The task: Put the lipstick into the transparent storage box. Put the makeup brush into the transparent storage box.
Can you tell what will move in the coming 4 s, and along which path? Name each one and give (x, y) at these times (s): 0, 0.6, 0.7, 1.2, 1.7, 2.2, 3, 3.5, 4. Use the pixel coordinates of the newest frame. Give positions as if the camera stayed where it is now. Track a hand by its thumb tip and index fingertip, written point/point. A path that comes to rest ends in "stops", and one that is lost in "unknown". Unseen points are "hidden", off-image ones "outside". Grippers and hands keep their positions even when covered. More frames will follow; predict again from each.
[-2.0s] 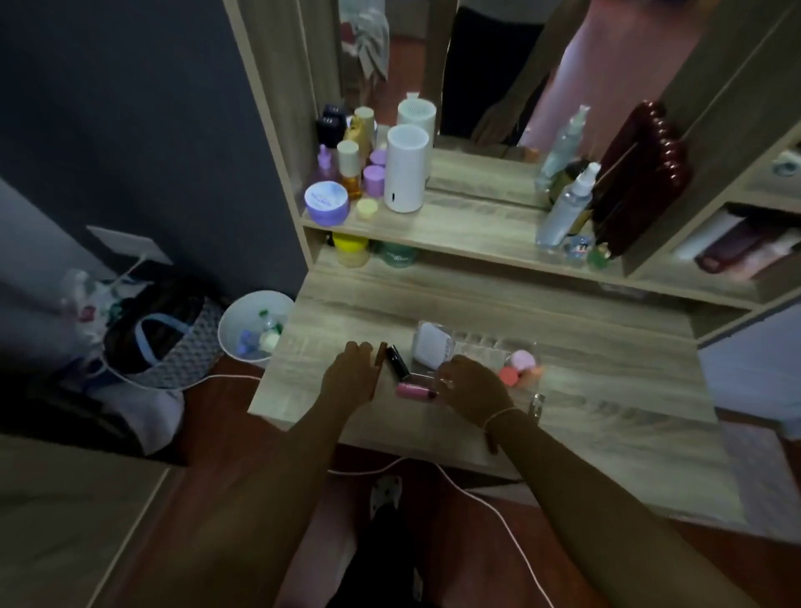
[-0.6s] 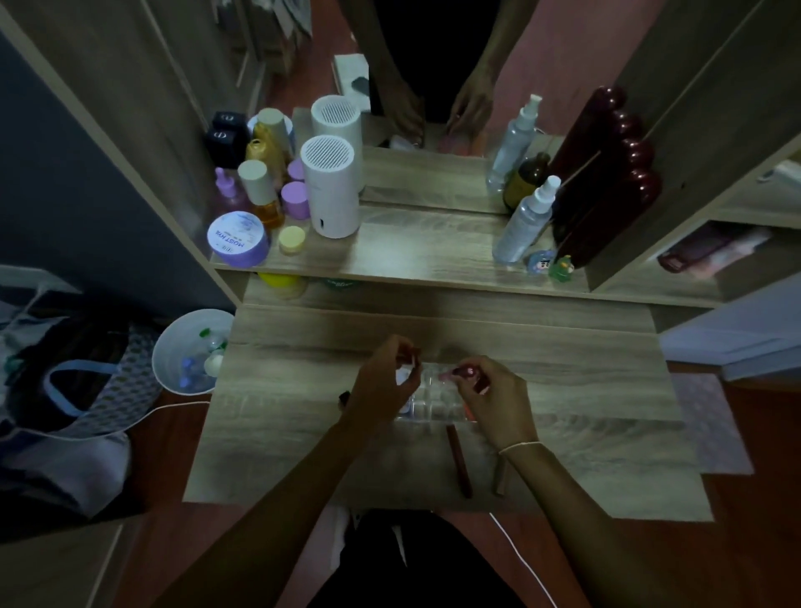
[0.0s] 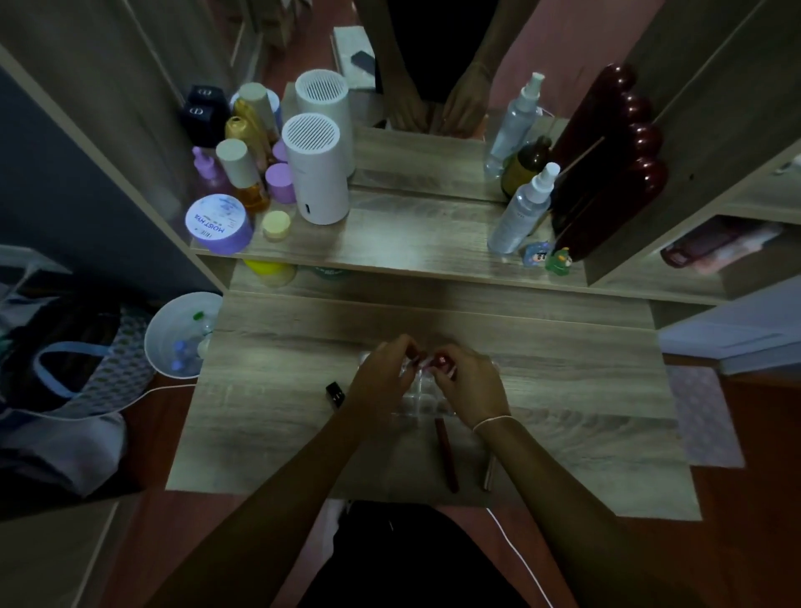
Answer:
long dark red makeup stick: (447, 454) (447, 454) (447, 454) (447, 454) (447, 454) (447, 454) (441, 436) (421, 386) (401, 390)
metallic makeup brush with silver cap: (489, 470) (489, 470) (489, 470) (489, 470) (489, 470) (489, 470) (545, 478) (539, 392) (479, 366)
left hand: (421, 364)/(419, 356) (417, 361)/(415, 352) (417, 365)/(416, 352) (414, 366)/(412, 358) (412, 382)/(401, 338) (459, 466)/(447, 438) (457, 460)/(449, 420) (444, 406)/(440, 366) (424, 384)/(424, 386)
right hand: (432, 370)/(431, 360) (433, 370)/(430, 354) (433, 370)/(431, 354) (433, 374)/(431, 345) (468, 370)/(467, 331) (515, 420)/(519, 408) (517, 442)/(523, 416) (514, 358)/(531, 327) (465, 362)/(466, 343)

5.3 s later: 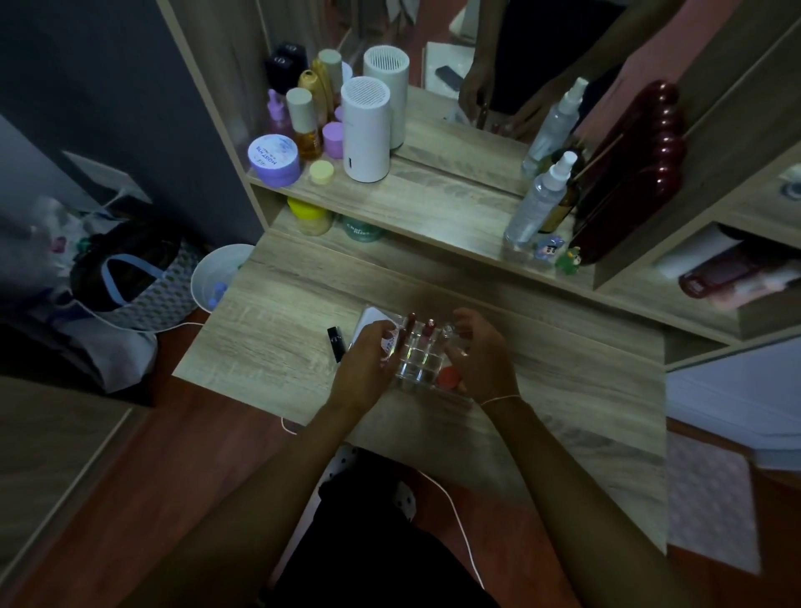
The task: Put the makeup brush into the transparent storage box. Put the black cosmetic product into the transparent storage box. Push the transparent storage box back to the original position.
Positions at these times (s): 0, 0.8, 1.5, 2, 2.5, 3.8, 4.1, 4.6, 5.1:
black cosmetic tube: (337, 345) (339, 343) (347, 346) (360, 357) (439, 374) (429, 356) (424, 356) (430, 354) (430, 354)
left hand: (403, 351)/(400, 335) (294, 338)/(286, 304) (287, 346)/(286, 318) (297, 354)/(294, 318) (348, 379)/(356, 343) (349, 382)/(353, 342) (350, 380)/(353, 339) (347, 389)/(342, 354) (354, 386)/(346, 348)
right hand: (444, 343)/(454, 314) (323, 340)/(327, 331) (331, 338)/(340, 332) (334, 352)/(349, 340) (417, 370)/(428, 361) (417, 357)/(424, 346) (410, 359)/(418, 349) (409, 418)/(439, 392) (410, 420)/(446, 392)

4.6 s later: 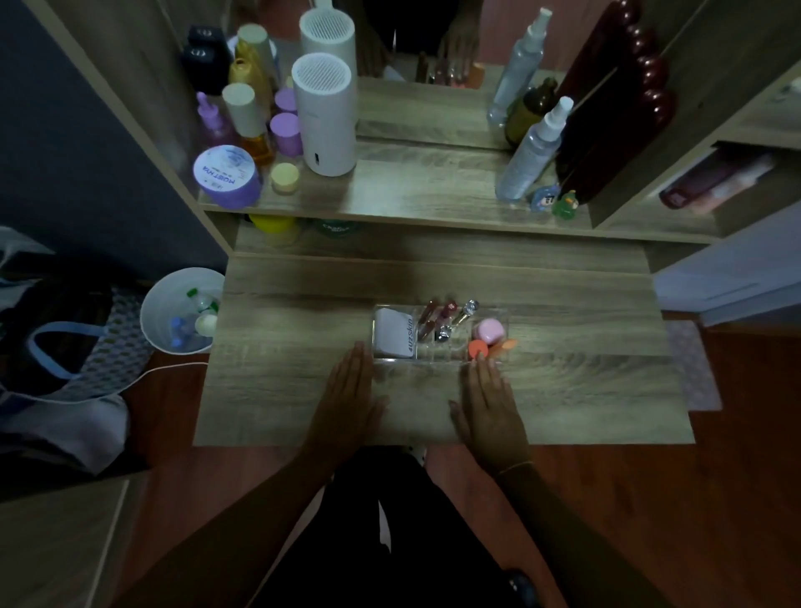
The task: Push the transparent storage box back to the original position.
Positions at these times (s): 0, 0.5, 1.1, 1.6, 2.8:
transparent storage box: (439, 333) (441, 334) (452, 328) (485, 324) (574, 291)
left hand: (387, 397)/(365, 362) (396, 392)/(368, 355) (409, 388)/(379, 347) (442, 384)/(414, 340) (526, 348)/(509, 304)
right hand: (455, 402)/(473, 367) (455, 404)/(478, 364) (449, 398)/(466, 355) (481, 388)/(499, 352) (560, 348)/(585, 315)

